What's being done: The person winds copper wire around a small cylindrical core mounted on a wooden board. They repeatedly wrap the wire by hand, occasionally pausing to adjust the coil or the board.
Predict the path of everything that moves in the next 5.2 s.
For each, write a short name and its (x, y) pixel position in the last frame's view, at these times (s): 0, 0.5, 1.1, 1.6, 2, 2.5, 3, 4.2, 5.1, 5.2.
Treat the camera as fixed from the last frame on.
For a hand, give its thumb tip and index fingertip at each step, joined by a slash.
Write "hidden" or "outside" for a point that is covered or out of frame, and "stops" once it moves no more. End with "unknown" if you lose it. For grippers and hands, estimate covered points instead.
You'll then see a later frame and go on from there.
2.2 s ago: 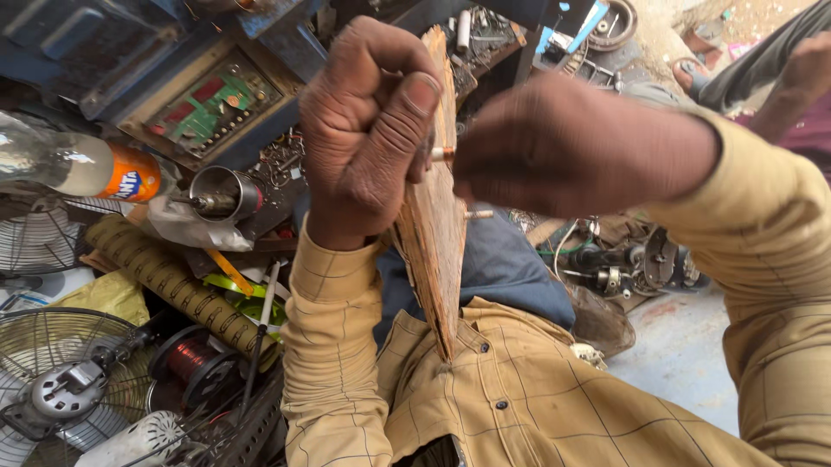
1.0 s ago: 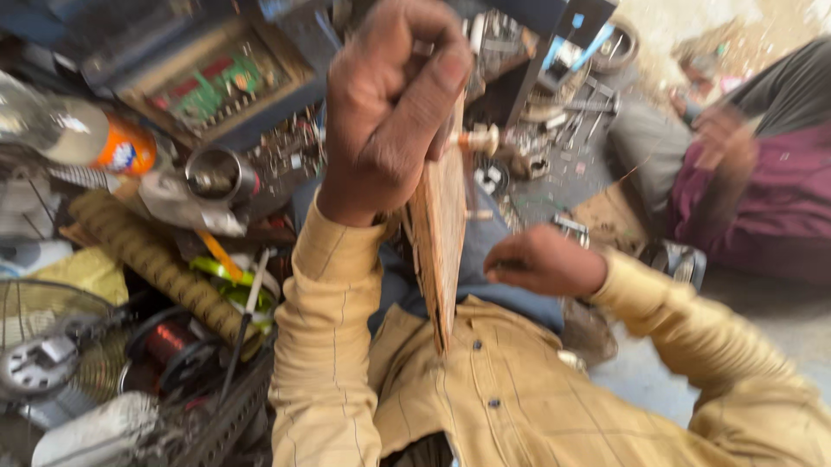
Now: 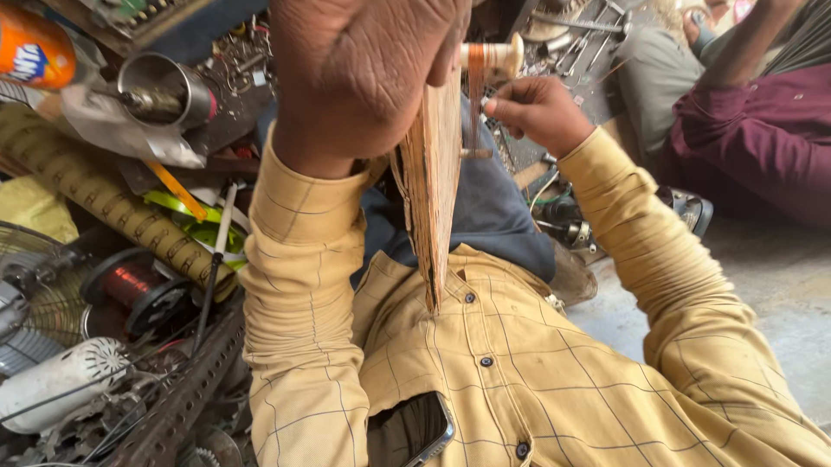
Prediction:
wooden board with two pegs: (435, 156) (438, 145) (465, 150) (502, 122) (494, 104) (482, 118) (413, 182) (509, 109) (491, 123) (491, 112)
thin copper wire coil: (475, 60) (474, 51) (471, 78) (448, 84) (435, 79) (486, 58) (479, 76) (451, 78) (484, 71) (461, 69)
left hand: outside outside/(451, 33) outside outside outside outside outside outside outside outside
right hand: (489, 107)/(490, 111) (487, 178)/(490, 170) (513, 195)/(510, 188) (510, 201)/(508, 195) (496, 224)/(494, 218) (528, 255)/(515, 246) (509, 53)/(502, 40) (504, 227)/(500, 221) outside (520, 39)/(516, 39)

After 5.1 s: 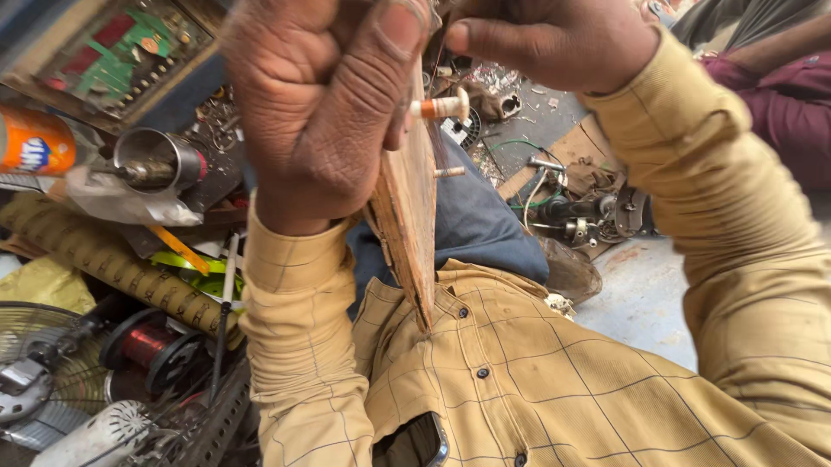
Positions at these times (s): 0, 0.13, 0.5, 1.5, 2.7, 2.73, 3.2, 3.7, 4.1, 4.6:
wooden board with two pegs: (409, 182) (407, 172) (429, 144) (434, 145) (453, 111) (453, 107) (455, 98) (456, 98) (461, 97) (423, 123)
thin copper wire coil: (427, 110) (415, 104) (381, 113) (384, 113) (346, 134) (344, 135) (319, 146) (315, 150) (317, 155) (320, 159)
left hand: (394, 14)/(414, 44) outside/(397, 44) outside outside outside/(370, 3) outside/(372, 8) (352, 11)/(364, 46) (348, 16)/(363, 42) (388, 39)/(400, 85) (342, 163)/(362, 103)
right hand: (461, 40)/(452, 36) (464, 70)/(462, 70) (459, 139)/(459, 143) (464, 193)/(463, 187) (504, 193)/(500, 207) (505, 191)/(501, 205) stops

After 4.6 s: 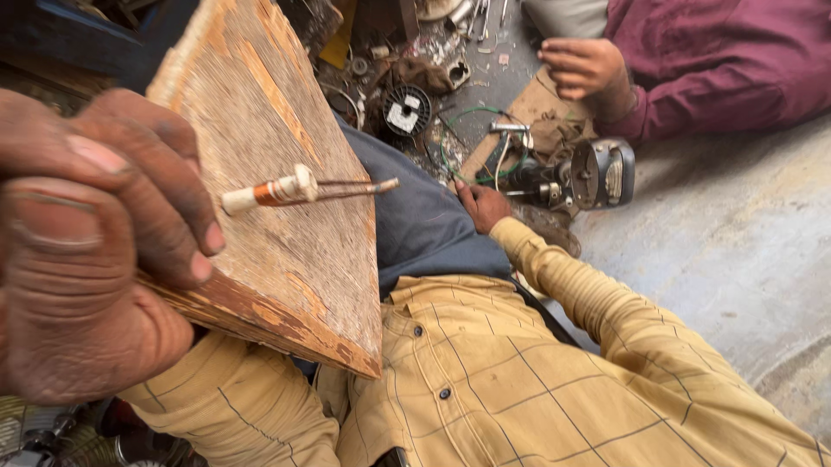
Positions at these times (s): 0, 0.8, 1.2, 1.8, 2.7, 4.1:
wooden board with two pegs: (275, 214) (282, 238) (259, 245) (252, 247) (231, 296) (236, 252)
thin copper wire coil: (266, 195) (276, 187) (305, 155) (312, 152) hidden (279, 175)
left hand: (179, 295)/(185, 220) (175, 249)/(210, 250) (72, 215)/(151, 208) (51, 190)/(109, 175) (78, 192)/(122, 166) (28, 193)/(105, 170)
right hand: (459, 180)/(464, 197) (416, 153)/(407, 119) (387, 143)/(391, 139) (407, 194)/(393, 167) (306, 230)/(286, 204) (400, 224)/(402, 216)

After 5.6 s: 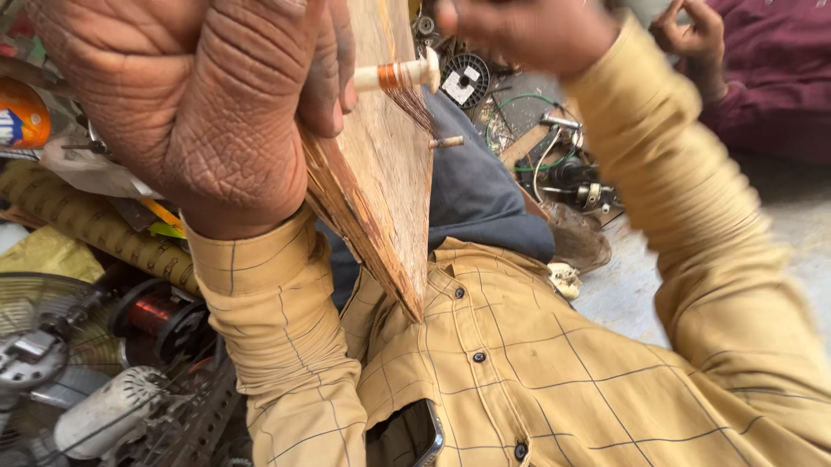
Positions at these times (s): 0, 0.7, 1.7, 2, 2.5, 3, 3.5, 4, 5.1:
wooden board with two pegs: (383, 156) (399, 117) (384, 170) (376, 144) (368, 152) (373, 161) (425, 116) (431, 104) (418, 84)
thin copper wire coil: (388, 78) (353, 68) (391, 79) (384, 49) (386, 50) (399, 63) (393, 62) (381, 72) (307, 86)
left hand: outside outside outside/(330, 31) outside/(280, 30) outside/(292, 45) outside/(329, 47) outside outside outside/(287, 7)
right hand: (451, 39)/(455, 50) (464, 219)/(464, 214) (449, 12)/(461, 26) (465, 104)/(472, 108) (471, 207)/(469, 199) (499, 222)/(480, 216) (486, 204)/(475, 198) (475, 217)/(462, 204) (546, 143)/(551, 135)

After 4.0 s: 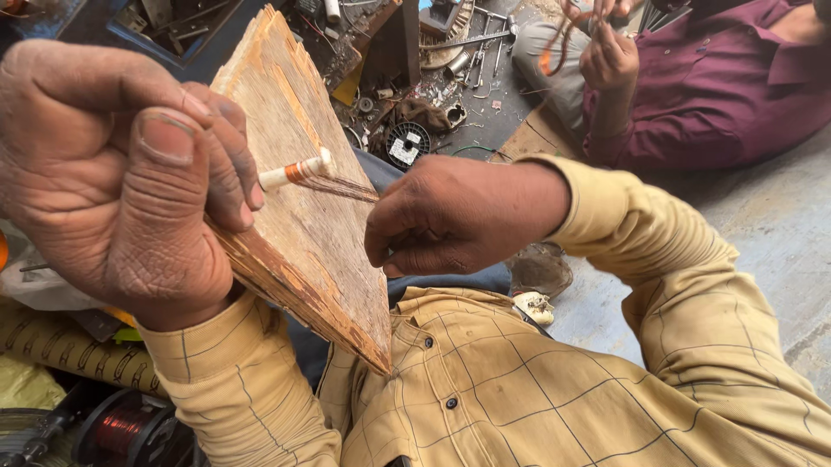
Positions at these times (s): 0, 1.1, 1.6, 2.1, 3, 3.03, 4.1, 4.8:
wooden board with two pegs: (305, 208) (320, 181) (312, 180) (304, 176) (303, 176) (302, 177) (307, 172) (306, 181)
thin copper wire coil: (295, 174) (259, 178) (236, 187) (203, 193) (217, 196) (217, 196) (214, 199) (201, 188)
left hand: (162, 113)/(190, 112) (157, 118)/(204, 148) (154, 135)/(204, 176) (214, 175)/(200, 177) (278, 274)/(193, 116) (274, 277)/(191, 121) (296, 271)/(221, 159) (176, 208)/(159, 198)
right hand: (395, 273)/(385, 265) (482, 190)/(485, 182) (464, 226)/(474, 233) stops

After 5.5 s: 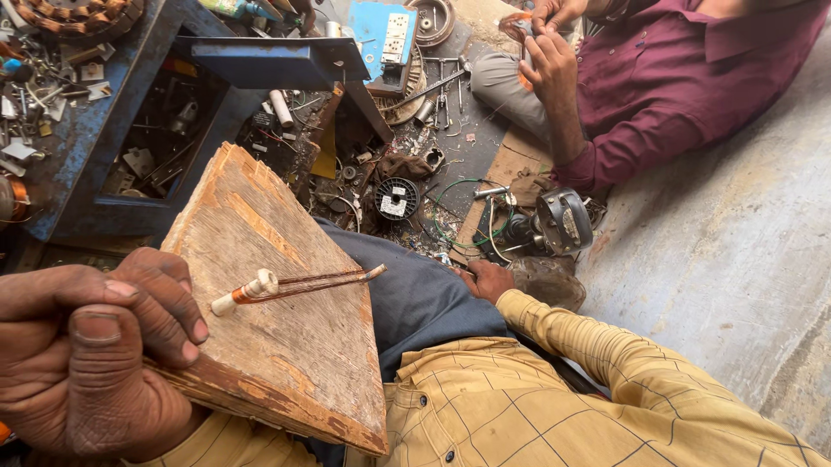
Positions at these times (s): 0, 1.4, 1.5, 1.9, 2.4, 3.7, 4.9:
wooden board with two pegs: (279, 309) (224, 365) (208, 380) (204, 398) (205, 417) (194, 383) (206, 393)
thin copper wire coil: (241, 296) (194, 341) (180, 354) (288, 255) (270, 282) (260, 286) (233, 330)
left hand: (82, 304)/(124, 318) (69, 345)/(101, 330) (48, 363)/(88, 342) (4, 383)/(54, 365) (76, 354)/(131, 344) (99, 431)/(164, 363) (93, 373)/(116, 342)
right hand: (452, 268)/(466, 268) (402, 237)/(393, 207) (377, 240)/(359, 224) (386, 249)/(391, 248) (365, 359)/(375, 349) (376, 259)/(379, 252) (280, 404)/(286, 391)

